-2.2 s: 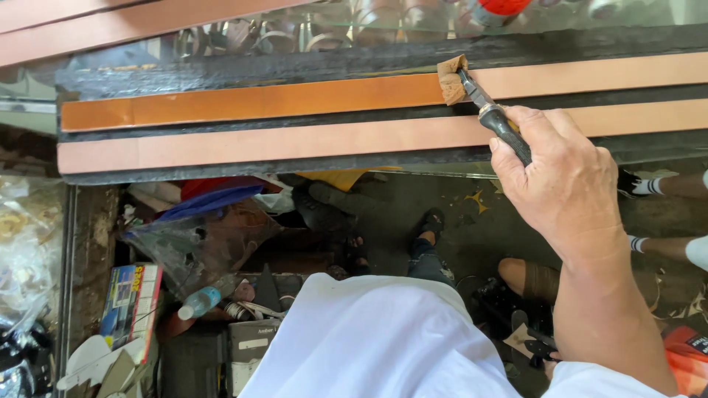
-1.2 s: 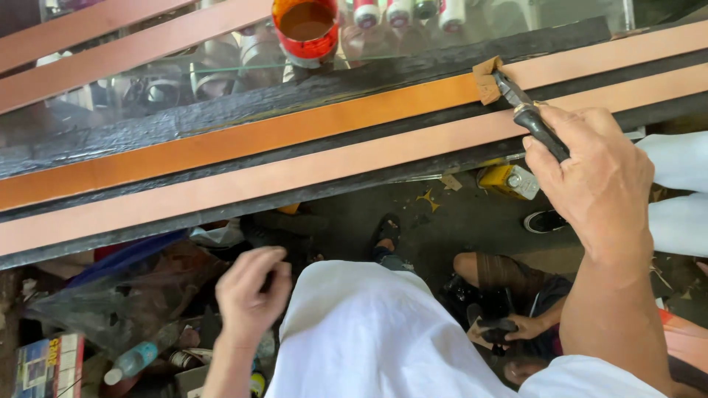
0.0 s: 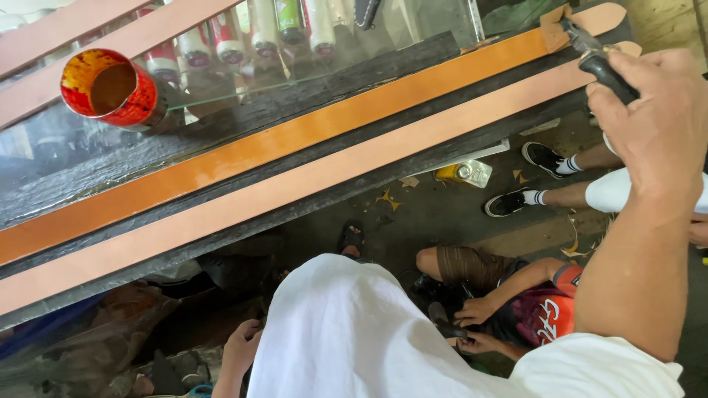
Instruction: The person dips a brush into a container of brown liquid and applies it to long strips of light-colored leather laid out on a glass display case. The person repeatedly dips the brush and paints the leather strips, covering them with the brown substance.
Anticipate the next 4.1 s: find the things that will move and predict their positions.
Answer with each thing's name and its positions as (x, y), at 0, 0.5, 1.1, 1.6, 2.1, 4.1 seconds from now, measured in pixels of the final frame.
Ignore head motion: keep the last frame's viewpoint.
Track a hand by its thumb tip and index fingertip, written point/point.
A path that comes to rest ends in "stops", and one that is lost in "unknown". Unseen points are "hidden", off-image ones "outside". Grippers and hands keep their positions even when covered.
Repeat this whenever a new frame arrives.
black-handled pliers gripping a dye sponge: (590, 53) (652, 35) (215, 184) outside outside (355, 124)
left hand: (265, 326)/(258, 322) (266, 326)/(261, 322) (242, 340)/(240, 331) (231, 394)/(232, 386) (223, 371)/(226, 363) (251, 314)/(252, 309)
right hand: (598, 88)/(612, 54) (659, 62)/(664, 48) (253, 213)/(235, 181) outside (4, 300)/outside (352, 171)/(347, 138)

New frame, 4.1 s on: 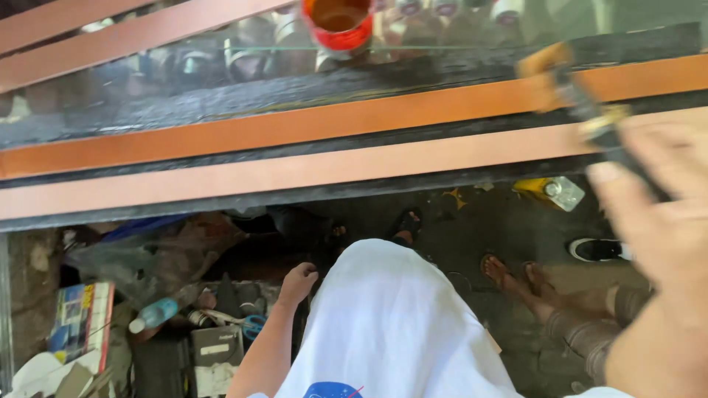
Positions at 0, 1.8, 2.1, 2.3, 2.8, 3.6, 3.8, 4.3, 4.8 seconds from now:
black-handled pliers gripping a dye sponge: (592, 122) outside outside (575, 133) (624, 120) outside outside (557, 129) outside
right hand: (562, 171)/(570, 135) outside unknown

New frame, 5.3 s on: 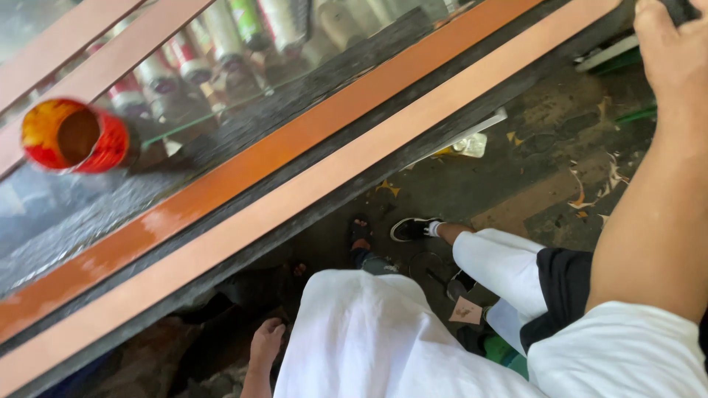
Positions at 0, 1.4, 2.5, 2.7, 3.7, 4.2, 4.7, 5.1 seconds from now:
black-handled pliers gripping a dye sponge: hidden (303, 161) hidden hidden (497, 64) (315, 168) (70, 308) outside
left hand: (282, 324)/(281, 322) (267, 336)/(268, 332) (278, 321)/(276, 317) (273, 322)/(272, 318) (273, 326)/(272, 322) (281, 318)/(280, 316) (252, 331)/(252, 323) outside

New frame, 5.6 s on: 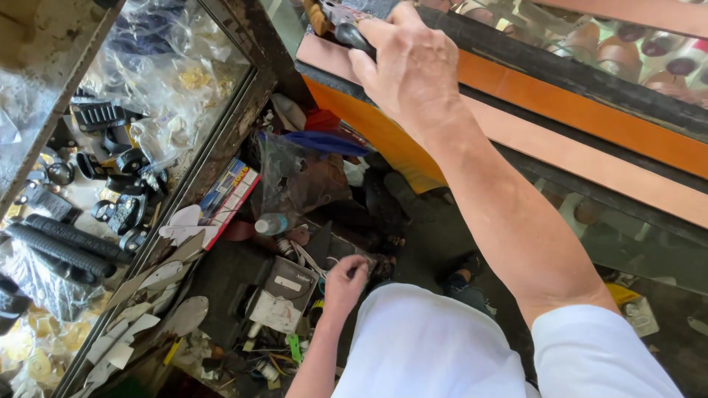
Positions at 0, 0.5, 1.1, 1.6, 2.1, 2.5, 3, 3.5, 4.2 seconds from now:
black-handled pliers gripping a dye sponge: (344, 28) (555, 121) (345, 19) outside (378, 1) (346, 27) (490, 98) outside hidden
left hand: (362, 265)/(365, 261) (328, 269)/(331, 268) (336, 291)/(337, 287) (337, 287)/(338, 283) (337, 287)/(337, 283) (339, 284)/(339, 281) (343, 282)/(344, 279) (366, 275)/(365, 273) (400, 273)/(399, 270)
right hand: (354, 53)/(366, 35) (557, 149)/(569, 124) (349, 41)/(362, 22) (343, 14)/outside (372, 15)/(390, 15) (352, 49)/(365, 35) (483, 125)/(507, 101) outside unknown

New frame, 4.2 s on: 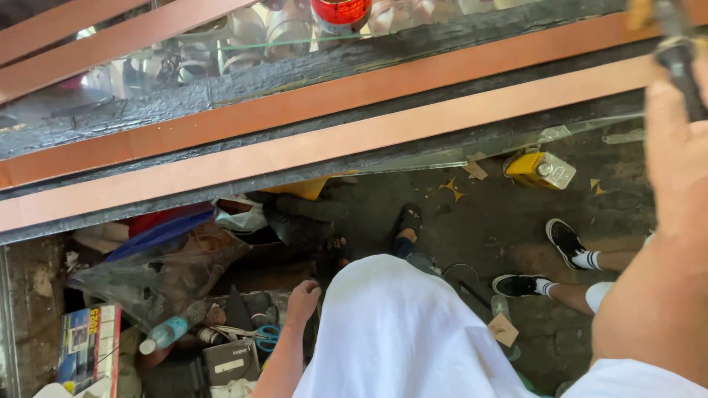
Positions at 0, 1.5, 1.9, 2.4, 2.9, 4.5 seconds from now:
left hand: (317, 289)/(320, 286) (373, 256)/(366, 256) (385, 242)/(379, 243) (380, 247)/(374, 247) (379, 238)/(373, 239) outside

